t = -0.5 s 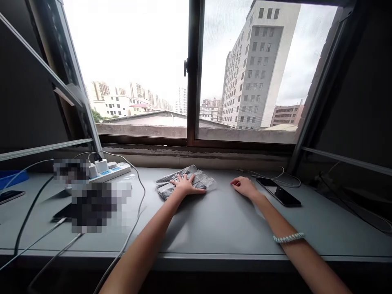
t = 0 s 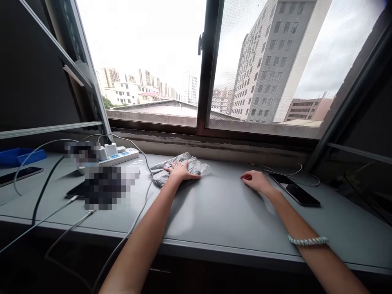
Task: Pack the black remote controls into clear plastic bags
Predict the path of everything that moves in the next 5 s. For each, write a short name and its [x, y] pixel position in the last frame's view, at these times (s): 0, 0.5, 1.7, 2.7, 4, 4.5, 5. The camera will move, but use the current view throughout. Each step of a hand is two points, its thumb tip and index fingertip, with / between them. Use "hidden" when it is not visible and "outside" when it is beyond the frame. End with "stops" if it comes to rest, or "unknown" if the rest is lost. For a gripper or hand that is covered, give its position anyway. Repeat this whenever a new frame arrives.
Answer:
black remote control: [176, 177] [174, 177] [213, 181] [200, 169] [234, 163] [261, 170] [258, 171]
clear plastic bag: [183, 176] [177, 176] [211, 182] [203, 171] [210, 166] [212, 182] [223, 190]
black remote in clear bag: [173, 167] [168, 167] [166, 170] stops
black remote in clear bag: [170, 163] [163, 162] stops
left hand: [200, 175]/[190, 163] [194, 174]/[179, 161] [225, 185]/[216, 178] [216, 176]/[210, 166] [210, 174]/[211, 165] [221, 178]/[218, 171] [200, 161]/[196, 153]
right hand: [245, 181]/[241, 179] [244, 180]/[240, 178] [234, 168]/[233, 176] [229, 173]/[224, 170] [240, 164]/[239, 168] [269, 169]/[268, 167] unknown

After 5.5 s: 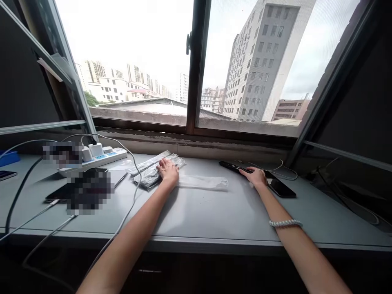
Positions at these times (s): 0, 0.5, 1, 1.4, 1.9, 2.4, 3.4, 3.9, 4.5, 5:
black remote control: [158, 176] [158, 178] [173, 172] [193, 172] [193, 169] [199, 169] [196, 161] [216, 161] [248, 162] [238, 164]
clear plastic bag: [200, 183] [200, 183] [200, 183] [200, 183] [200, 183] [200, 183] [200, 183] [200, 183] [200, 183] [207, 191]
clear plastic bag: [162, 173] [162, 175] [178, 170] [199, 170] [198, 169] [203, 170] [201, 162] [199, 167] [202, 172] [210, 185]
left hand: [177, 167]/[170, 162] [174, 168]/[170, 164] [188, 170]/[185, 163] [207, 174]/[209, 163] [208, 175]/[211, 162] [213, 177]/[218, 164] [203, 167]/[214, 159] [203, 168]/[205, 161] [207, 166]/[203, 168] [226, 202]/[225, 186]
right hand: [240, 169]/[247, 169] [241, 170]/[249, 169] [231, 169]/[231, 168] [223, 165]/[223, 164] [220, 167]/[218, 168] [221, 166]/[221, 174] [219, 168]/[218, 170] [236, 155]/[231, 154] [265, 159]/[265, 157] [240, 160]/[248, 157]

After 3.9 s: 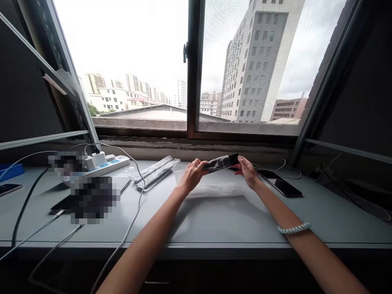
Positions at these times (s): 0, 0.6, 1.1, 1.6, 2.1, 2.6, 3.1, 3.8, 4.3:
black remote control: [219, 163] [250, 163] [241, 166] [233, 170] [231, 172] [230, 173] stops
clear plastic bag: [214, 191] [214, 191] [212, 193] [212, 192] [210, 190] [210, 190] [210, 190] [201, 183] [201, 184]
clear plastic bag: [203, 170] [204, 175] [213, 188] [212, 188] [211, 187] [210, 187] [210, 186] [201, 179] [201, 181]
left hand: [206, 171]/[208, 163] [210, 168]/[207, 171] [231, 204]/[230, 188] [226, 197]/[226, 191] [224, 195]/[225, 190] [223, 194]/[224, 190] [223, 194]/[224, 190] [211, 185]/[211, 185] [212, 182]/[210, 183]
right hand: [238, 157]/[233, 156] [268, 158]/[268, 157] [242, 161]/[250, 157] [231, 172]/[237, 168] [231, 176]/[233, 173] [230, 176]/[232, 173] [229, 176]/[230, 175] [230, 177]/[230, 176] [228, 173]/[226, 170]

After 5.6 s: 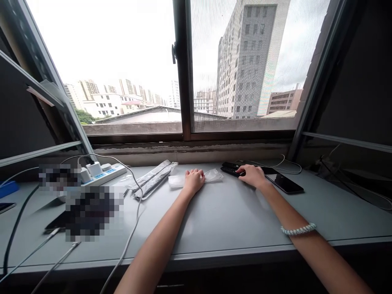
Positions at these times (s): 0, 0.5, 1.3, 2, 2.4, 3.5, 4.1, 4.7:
left hand: [203, 175]/[203, 177] [210, 175]/[208, 180] [207, 173]/[207, 175] [203, 171]/[204, 173] [211, 178]/[210, 181] [214, 180]/[216, 180] [216, 182]/[217, 177] [216, 180]/[218, 177]
right hand: [241, 176]/[237, 174] [235, 171]/[237, 166] [235, 172]/[235, 171] [233, 171]/[232, 165] [235, 171]/[236, 165] [220, 181]/[218, 180] [223, 179]/[223, 181] [223, 178]/[224, 179]

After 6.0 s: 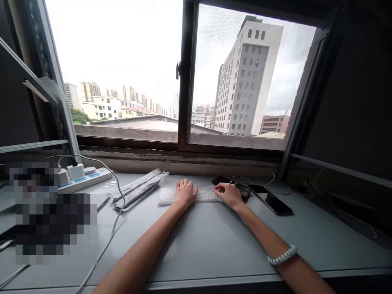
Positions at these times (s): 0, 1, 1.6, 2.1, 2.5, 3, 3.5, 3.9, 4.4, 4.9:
left hand: [196, 185]/[192, 187] [199, 181]/[195, 186] [198, 179]/[196, 182] [195, 182]/[191, 186] [195, 181]/[192, 187] [203, 190]/[201, 191] [203, 187]/[203, 189] [203, 185]/[203, 189] [204, 188]/[201, 190] [191, 183]/[186, 189]
right hand: [215, 189]/[215, 191] [215, 186]/[216, 187] [214, 187]/[214, 187] [211, 193]/[212, 186] [212, 194]/[212, 187] [213, 193]/[212, 189] [213, 188]/[214, 182] [213, 188]/[214, 182] [212, 191]/[212, 189] [216, 190]/[215, 187]

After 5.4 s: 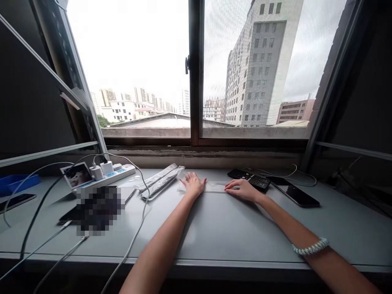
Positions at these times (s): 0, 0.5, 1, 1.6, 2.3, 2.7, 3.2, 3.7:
left hand: [205, 177]/[196, 176] [199, 175]/[192, 174] [217, 184]/[201, 176] [214, 178]/[211, 177] [215, 180]/[213, 178] [213, 180]/[211, 179] [215, 183]/[209, 180] [215, 182]/[207, 180]
right hand: [226, 191]/[225, 192] [228, 192]/[225, 193] [227, 192]/[224, 192] [224, 186]/[222, 186] [224, 188]/[223, 189] [224, 189]/[223, 189] [225, 186]/[223, 186] [228, 184]/[224, 183]

